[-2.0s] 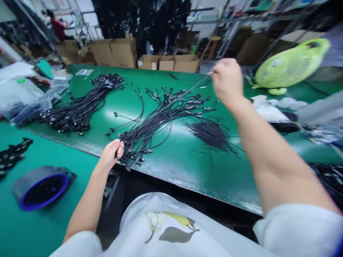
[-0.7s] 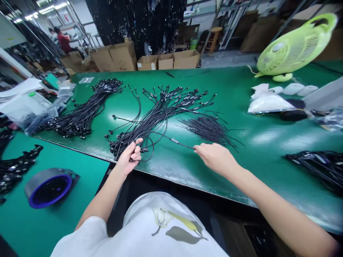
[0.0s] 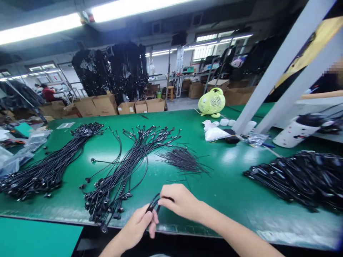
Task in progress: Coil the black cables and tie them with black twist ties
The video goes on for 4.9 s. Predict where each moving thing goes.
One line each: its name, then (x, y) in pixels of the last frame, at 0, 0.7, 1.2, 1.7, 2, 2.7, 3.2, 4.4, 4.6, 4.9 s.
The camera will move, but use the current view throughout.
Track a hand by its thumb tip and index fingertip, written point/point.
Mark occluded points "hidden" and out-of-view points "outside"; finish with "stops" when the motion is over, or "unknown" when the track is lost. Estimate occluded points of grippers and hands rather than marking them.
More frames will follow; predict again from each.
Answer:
black cable: (154, 203) (151, 205) (159, 218) (166, 230) (171, 222) (163, 194) (167, 195) (168, 188) (166, 200) (164, 200)
black twist tie: hidden hidden hidden hidden hidden (192, 169) hidden hidden hidden (166, 206)
left hand: (153, 208)/(157, 220) (154, 210)/(158, 222) (162, 218)/(159, 227) (165, 225)/(165, 238) (170, 218)/(167, 232) (164, 200)/(165, 206) (165, 205)/(164, 212) (168, 208)/(170, 214) (161, 193)/(168, 208) (171, 208)/(172, 210)
right hand: (157, 205)/(161, 206) (153, 192)/(154, 202) (160, 224)/(157, 208) (166, 229)/(169, 227) (173, 217)/(173, 213) (193, 170)/(191, 171) (166, 211)/(162, 210) (168, 191)/(168, 197) (169, 200)/(171, 205) (170, 206)/(171, 210)

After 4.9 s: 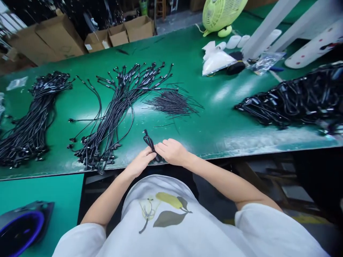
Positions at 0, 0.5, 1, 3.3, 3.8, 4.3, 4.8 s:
black cable: (151, 146) (165, 156) (168, 144) hidden hidden hidden hidden
black cable: hidden hidden hidden hidden hidden (88, 115) (122, 132)
black twist tie: (154, 150) (163, 147) (171, 144) hidden hidden hidden hidden
left hand: (157, 151)/(159, 152) (155, 155)/(163, 147) (163, 148)/(161, 131) (145, 150)/(148, 146) (107, 140)/(111, 138) (66, 150)/(72, 148) (91, 145)/(97, 148)
right hand: (157, 150)/(158, 152) (164, 149)/(165, 155) (172, 148)/(176, 149) (308, 138)/(299, 119) (124, 125)/(118, 122) (112, 82)/(111, 89) (156, 125)/(161, 127)

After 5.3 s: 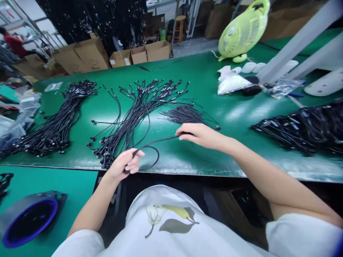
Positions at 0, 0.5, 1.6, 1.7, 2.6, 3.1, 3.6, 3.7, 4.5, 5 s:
black cable: (150, 144) (152, 148) (163, 159) (163, 160) (166, 170) (165, 151) (168, 138) (167, 140) hidden hidden
black twist tie: hidden hidden hidden hidden hidden hidden (174, 135) (166, 145) hidden hidden
left hand: (132, 152)/(141, 153) (151, 152)/(156, 154) (167, 163)/(165, 173) unknown
right hand: (179, 137)/(177, 137) (163, 167)/(167, 168) (165, 161)/(162, 152) (162, 175)/(162, 163) (167, 172)/(170, 170) (199, 116)/(194, 117) (178, 134)/(176, 135) (169, 143)/(167, 145) (162, 162)/(164, 159) (170, 161)/(171, 161)

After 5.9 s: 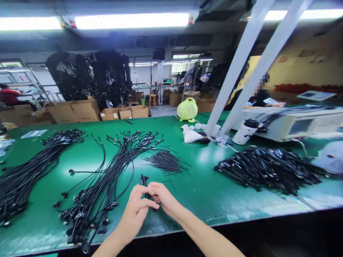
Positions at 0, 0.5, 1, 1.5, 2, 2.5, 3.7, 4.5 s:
black cable: (147, 191) (147, 190) (146, 198) (146, 206) (148, 200) (145, 195) (182, 187) (184, 190)
black twist tie: (147, 193) (148, 194) (146, 203) (148, 205) (152, 201) hidden hidden hidden
left hand: (146, 204)/(155, 207) (148, 204)/(155, 219) (149, 204)/(154, 197) (148, 210)/(146, 210) (146, 206)/(144, 186) (147, 195)/(148, 187) (171, 214)/(172, 212) (181, 219)/(180, 216)
right hand: (146, 187)/(151, 194) (149, 194)/(154, 204) (145, 205)/(145, 213) (149, 205)/(157, 204) (152, 204)/(154, 203) (147, 201)/(147, 194) (191, 168)/(182, 177) (191, 172)/(185, 179)

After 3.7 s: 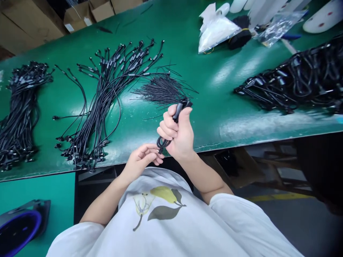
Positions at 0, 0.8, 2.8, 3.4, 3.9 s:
black cable: hidden hidden (69, 102) (77, 115) (109, 137)
left hand: (155, 153)/(159, 149) (164, 160)/(165, 155) (56, 134)/(56, 135) (29, 191)/(37, 191) (97, 155)/(102, 148)
right hand: (190, 97)/(171, 114) (189, 103)/(178, 115) (179, 85)/(177, 86) (65, 64)/(70, 69) (120, 151)/(126, 151)

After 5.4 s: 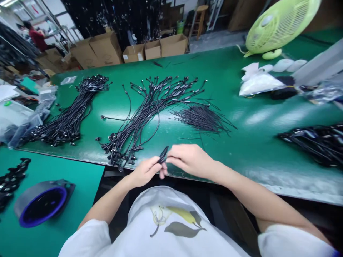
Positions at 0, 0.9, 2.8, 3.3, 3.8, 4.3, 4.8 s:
black cable: (162, 157) (167, 173) (167, 155) (166, 158) (160, 155) (172, 148) (174, 153)
left hand: (163, 164)/(165, 168) (168, 174)/(175, 185) (167, 162)/(168, 168) (165, 163)/(166, 167) (159, 155)/(164, 156) (169, 156)/(171, 159) (174, 161)/(167, 166)
right hand: (166, 161)/(166, 162) (164, 164)/(160, 169) unknown

